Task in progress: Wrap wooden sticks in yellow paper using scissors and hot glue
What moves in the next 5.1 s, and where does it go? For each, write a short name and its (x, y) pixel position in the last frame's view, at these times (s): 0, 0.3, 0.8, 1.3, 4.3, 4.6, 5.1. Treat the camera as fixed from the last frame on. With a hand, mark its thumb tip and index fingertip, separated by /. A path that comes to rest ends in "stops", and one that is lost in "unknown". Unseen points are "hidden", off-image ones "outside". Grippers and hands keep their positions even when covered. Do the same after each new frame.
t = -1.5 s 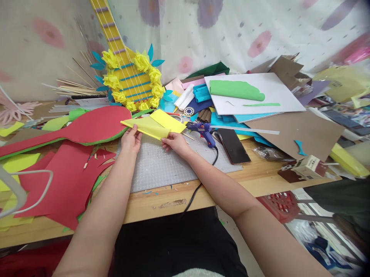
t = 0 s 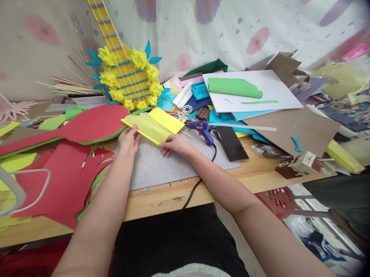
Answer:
stick wrapped in yellow paper: (142, 133) (141, 136) (140, 135) (138, 135) (135, 132) (136, 126) (138, 129)
white-handled scissors: hidden hidden hidden hidden hidden (175, 124) (169, 133)
left hand: (136, 125)/(135, 124) (138, 127)/(136, 127) (140, 128)/(138, 130) (141, 128)/(137, 131) (129, 129)/(127, 127) (131, 126)/(130, 124) (132, 133)/(131, 131)
right hand: (159, 145)/(161, 147) (164, 143)/(171, 147) (143, 145)/(151, 143) (147, 142)/(147, 142) unknown

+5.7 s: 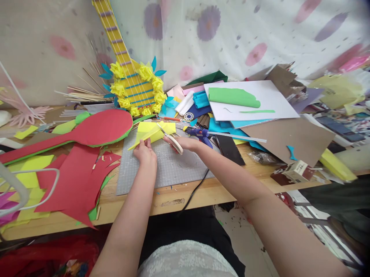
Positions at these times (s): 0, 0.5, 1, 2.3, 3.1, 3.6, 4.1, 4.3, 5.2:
white-handled scissors: (170, 139) (170, 139) (169, 138) (177, 145) (176, 144) (178, 144) (175, 143) (177, 146) (171, 142)
right hand: (161, 138)/(172, 148) (162, 138)/(171, 147) (161, 137)/(172, 145) (174, 150)/(183, 153) (174, 149)/(183, 150) (176, 150)/(185, 153) (173, 148)/(181, 154) (174, 150)/(183, 158) (168, 148)/(176, 151)

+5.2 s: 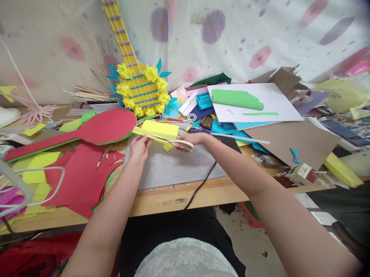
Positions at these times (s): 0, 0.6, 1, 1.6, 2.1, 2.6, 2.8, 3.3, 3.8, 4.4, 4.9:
white-handled scissors: (174, 142) (174, 141) (172, 142) (168, 141) (168, 140) (164, 139) (164, 140) (163, 140) (164, 139) (159, 137) (157, 137)
right hand: (172, 148)/(179, 151) (172, 147)/(179, 149) (170, 147)/(178, 153) (166, 146)/(174, 150) (167, 146)/(177, 147) (162, 145)/(171, 147) (162, 146)/(171, 146) (161, 145)/(170, 146) (160, 142)/(172, 149) (156, 140)/(167, 146) (154, 142)/(164, 146)

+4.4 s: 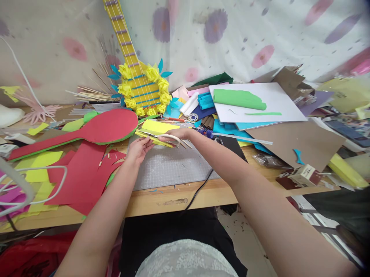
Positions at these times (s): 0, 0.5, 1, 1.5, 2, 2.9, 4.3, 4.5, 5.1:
blue hot glue gun: (205, 132) (205, 132) (205, 132) (205, 132) (205, 132) (205, 132) (184, 138) (183, 146) (183, 147)
right hand: (157, 140)/(168, 146) (155, 141)/(166, 146) (153, 133)/(162, 138) (161, 144)/(168, 142) (155, 147)/(165, 145) (167, 136)/(172, 131) (182, 139)/(183, 144) (181, 148)/(185, 152) (182, 150)/(185, 149)

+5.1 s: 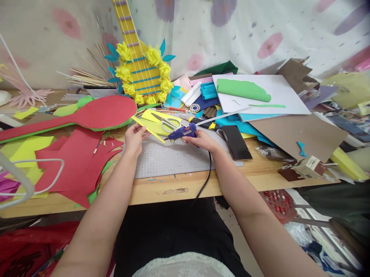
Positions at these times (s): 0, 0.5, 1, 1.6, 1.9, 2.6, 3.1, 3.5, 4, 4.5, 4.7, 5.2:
stick wrapped in yellow paper: (148, 129) (148, 130) (149, 130) (154, 132) (156, 132) (162, 137) (166, 142) (167, 144) (167, 148) (166, 143) stops
blue hot glue gun: (185, 132) (185, 133) (185, 133) (185, 132) (185, 132) (186, 131) (186, 128) (188, 127) (189, 124) (197, 122) (189, 127) (189, 127)
left hand: (147, 125)/(143, 125) (146, 125)/(143, 124) (148, 125)/(144, 125) (153, 128)/(150, 127) (156, 129)/(153, 127) (163, 134)/(161, 132) (166, 138)/(165, 135) (169, 142)/(168, 139) (170, 144)/(169, 140) (167, 139)/(166, 136) stops
right hand: (183, 138)/(186, 138) (183, 140)/(186, 141) (183, 139)/(187, 141) (183, 139)/(185, 139) (183, 138)/(184, 138) (183, 137)/(184, 138) (183, 135)/(185, 137) (184, 133)/(186, 134) (185, 130)/(188, 132) (192, 127)/(194, 133) (186, 133)/(189, 137) (186, 133)/(188, 135)

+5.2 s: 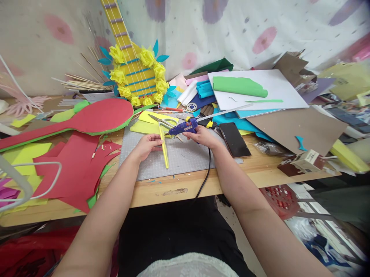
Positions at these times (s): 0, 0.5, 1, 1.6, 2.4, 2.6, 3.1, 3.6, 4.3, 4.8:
stick wrapped in yellow paper: (164, 145) (163, 144) (151, 132) (149, 129) (148, 128) (147, 128) (149, 129) (149, 129) (154, 130) (153, 133)
blue hot glue gun: (186, 127) (190, 120) (195, 118) stops
left hand: (165, 142)/(164, 139) (163, 139)/(162, 136) (147, 128)/(146, 126) (145, 126)/(141, 127) (144, 127)/(142, 126) (143, 127)/(141, 125) (147, 127)/(143, 126) (145, 126)/(142, 126) (152, 126)/(147, 128) (152, 125)/(146, 129)
right hand: (183, 133)/(185, 135) (187, 126)/(188, 125) (191, 122)/(196, 122) (180, 136)/(184, 130) (165, 133)/(169, 122) (170, 128)/(174, 122) (166, 135)/(167, 128) (165, 133)/(165, 130) (161, 138)/(163, 135) (160, 141)/(162, 141)

